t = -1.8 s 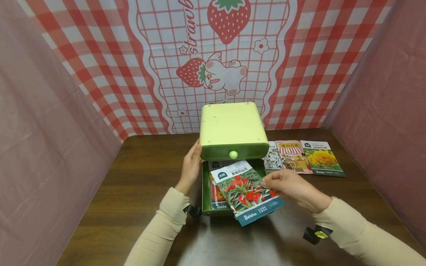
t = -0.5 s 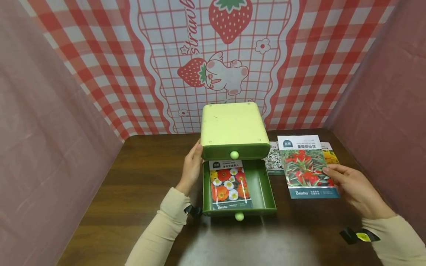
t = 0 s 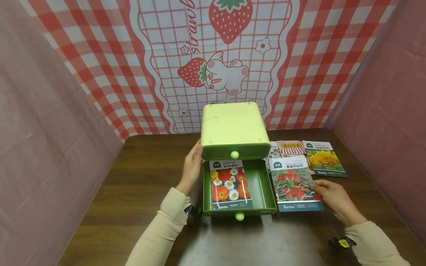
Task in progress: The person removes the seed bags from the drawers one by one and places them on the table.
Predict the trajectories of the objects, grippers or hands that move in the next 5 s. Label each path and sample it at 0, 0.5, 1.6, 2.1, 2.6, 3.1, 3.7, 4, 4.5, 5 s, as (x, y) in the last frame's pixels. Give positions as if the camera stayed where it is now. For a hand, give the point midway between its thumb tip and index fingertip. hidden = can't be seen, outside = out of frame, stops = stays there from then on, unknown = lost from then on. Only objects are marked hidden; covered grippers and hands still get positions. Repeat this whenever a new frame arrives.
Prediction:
red balsam flower seed bag: (294, 184) (287, 191) (282, 195) (281, 182) stops
right hand: (310, 184) (302, 191) (298, 198) (301, 184) (285, 167) (248, 175) (239, 178) stops

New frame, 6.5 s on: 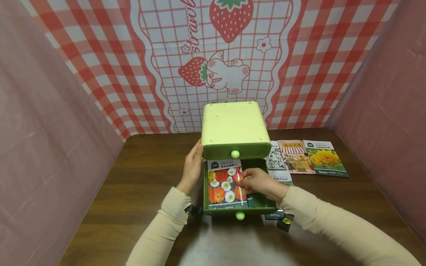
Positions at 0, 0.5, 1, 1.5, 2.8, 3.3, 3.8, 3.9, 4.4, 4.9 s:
orange and white poppy seed bag: (226, 184) (228, 183) (236, 181) (253, 190) hidden (314, 189) (313, 192) (313, 192) (312, 193) (311, 188)
right hand: (242, 182) (244, 180) (251, 176) (267, 183) unknown

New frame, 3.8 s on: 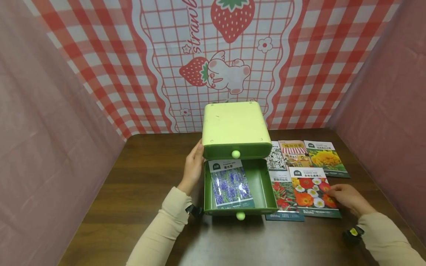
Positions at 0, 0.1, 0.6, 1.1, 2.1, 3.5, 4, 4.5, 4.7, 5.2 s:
right hand: (329, 191) (329, 192) (331, 192) (326, 172) (252, 171) (240, 177) (243, 171) (243, 177) (242, 180) (244, 176)

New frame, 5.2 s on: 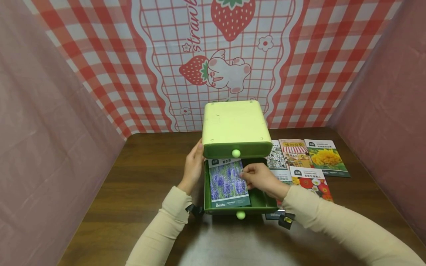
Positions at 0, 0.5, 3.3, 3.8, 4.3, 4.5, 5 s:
lavender seed bag: (228, 183) (233, 181) (341, 187) (339, 190) stops
right hand: (244, 176) (248, 175) (360, 182) (357, 189) (356, 191) (357, 188) (343, 172)

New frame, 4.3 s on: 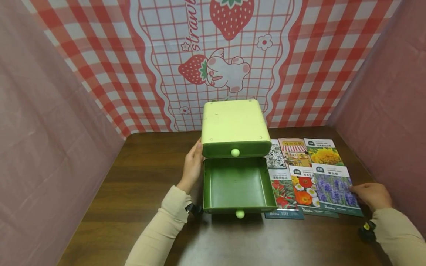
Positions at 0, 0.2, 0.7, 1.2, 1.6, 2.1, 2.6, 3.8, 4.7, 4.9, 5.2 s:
green drawer with round knob: (238, 187) (238, 187) (238, 187) (238, 187) (238, 187) (238, 187) (238, 187) (238, 187) (237, 177) (236, 174) (236, 169)
right hand: (356, 190) (356, 187) (342, 171) (310, 159) (277, 173) (253, 204) (247, 222) (242, 218) (240, 193) (238, 187) (237, 178)

